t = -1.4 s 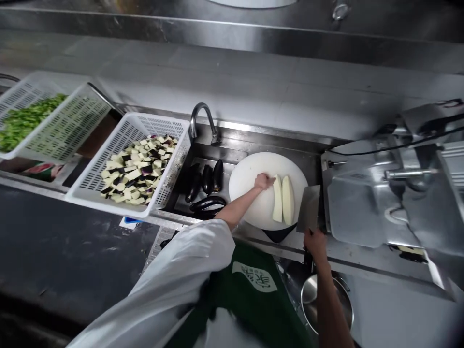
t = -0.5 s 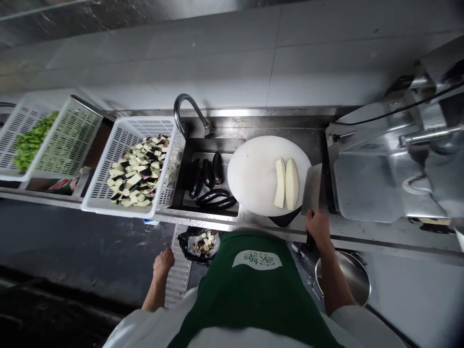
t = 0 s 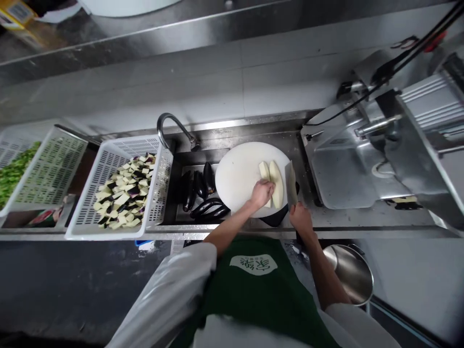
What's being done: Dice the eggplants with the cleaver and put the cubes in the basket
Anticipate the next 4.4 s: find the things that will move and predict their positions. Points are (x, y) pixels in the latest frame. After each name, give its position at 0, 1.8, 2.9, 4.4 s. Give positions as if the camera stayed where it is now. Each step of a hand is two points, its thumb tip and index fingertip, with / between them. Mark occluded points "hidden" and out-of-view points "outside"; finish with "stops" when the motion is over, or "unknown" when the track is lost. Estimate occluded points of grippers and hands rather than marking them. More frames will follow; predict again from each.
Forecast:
steel cleaver: (291, 186) (278, 174) (311, 178) (265, 171)
pale cut eggplant pieces: (272, 183) (270, 181) (278, 179) (262, 187)
left hand: (269, 186)/(274, 189) (277, 183)/(277, 184) (286, 195)/(282, 176) (254, 194)/(251, 184)
right hand: (294, 207)/(295, 208) (281, 196)/(281, 196) (311, 198)/(313, 201) (275, 188)/(276, 190)

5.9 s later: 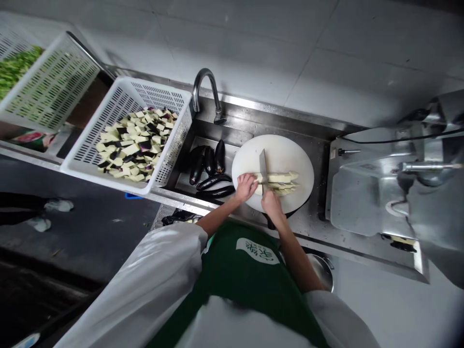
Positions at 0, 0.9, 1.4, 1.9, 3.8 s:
steel cleaver: (264, 171) (299, 181) (298, 207) (273, 204) (310, 194)
pale cut eggplant pieces: (276, 183) (270, 184) (285, 182) (280, 178) (298, 172)
left hand: (256, 182)/(256, 180) (260, 195)/(263, 177) (277, 180)/(276, 167) (284, 195)/(282, 182) (303, 174)/(303, 163)
right hand: (266, 194)/(266, 194) (294, 200)/(295, 208) (290, 218)/(293, 228) (266, 208)/(265, 214) (307, 205)/(311, 215)

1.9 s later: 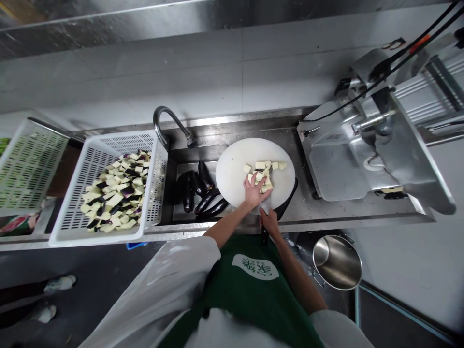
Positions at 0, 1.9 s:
steel cleaver: (265, 201) (295, 180)
pale cut eggplant pieces: (262, 175) (277, 164)
left hand: (272, 189)/(266, 178) (282, 164)/(279, 154)
right hand: (259, 207)/(262, 214) (296, 191)/(303, 199)

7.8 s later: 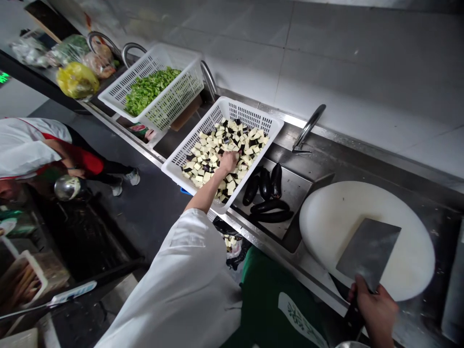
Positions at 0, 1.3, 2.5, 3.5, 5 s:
steel cleaver: hidden (361, 252) (347, 249) (385, 274) hidden
small eggplant chunk: hidden (317, 199) (326, 227) hidden hidden
left hand: (241, 159)/(239, 156) (318, 202)/(318, 198) (333, 229)/(332, 226) (233, 154)/(229, 157) (256, 183)/(246, 179)

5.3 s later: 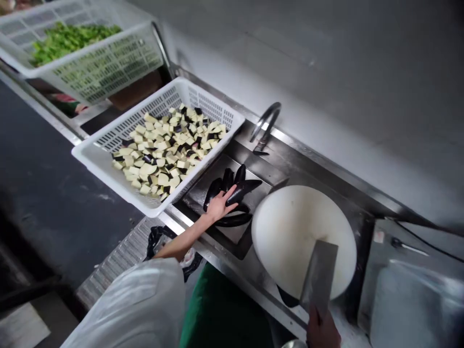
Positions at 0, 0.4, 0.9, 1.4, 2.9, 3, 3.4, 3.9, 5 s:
steel cleaver: (319, 276) (331, 277) (319, 265) (324, 261) hidden (313, 237) (313, 237) (305, 232) (349, 293)
whole purple eggplant: (241, 191) (301, 245) (302, 242) (279, 244) (301, 244) (298, 242) (284, 238) (279, 252) (303, 209)
left hand: (236, 204)/(234, 186) (293, 256)/(297, 234) (301, 257)/(299, 231) (291, 253)/(277, 236) (320, 257)/(306, 242) (317, 255)/(303, 241) (301, 248)/(290, 237) (282, 262)/(263, 235) (285, 229)/(297, 224)
right hand: (313, 304)/(307, 309) (335, 322)/(330, 322) (324, 296)/(320, 294) (329, 305)/(324, 298) unknown

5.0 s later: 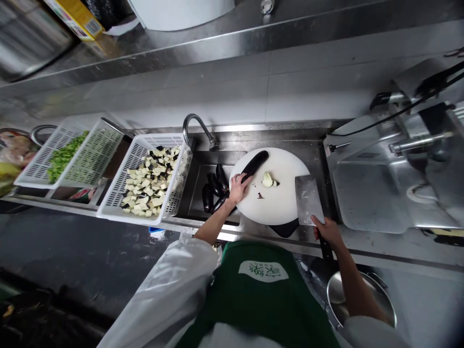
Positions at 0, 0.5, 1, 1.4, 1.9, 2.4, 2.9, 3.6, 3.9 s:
steel cleaver: (309, 201) (299, 188) (280, 190) (262, 210) (205, 251) (195, 243) (289, 194) (278, 193) (275, 193)
whole purple eggplant: (253, 166) (250, 165) (250, 165) (250, 165) (250, 165) (250, 165) (250, 165) (262, 192) (261, 192)
eggplant end trimmings: (269, 180) (269, 180) (262, 183) (244, 194) (175, 266) hidden hidden hidden hidden
left hand: (247, 186)/(252, 178) (269, 192)/(266, 183) (264, 189)/(255, 179) (256, 196)/(248, 187) (187, 254)/(179, 258) (219, 245)/(215, 229) (227, 183)/(230, 180) (256, 194)/(261, 189) (259, 193)/(261, 191)
right hand: (309, 216)/(316, 225) (304, 202)/(309, 211) (290, 199)/(295, 203) (268, 218)/(272, 220) (219, 255)/(224, 250) (227, 242)/(224, 236) (304, 216)/(308, 214) (292, 211)/(295, 213) (288, 213)/(292, 216)

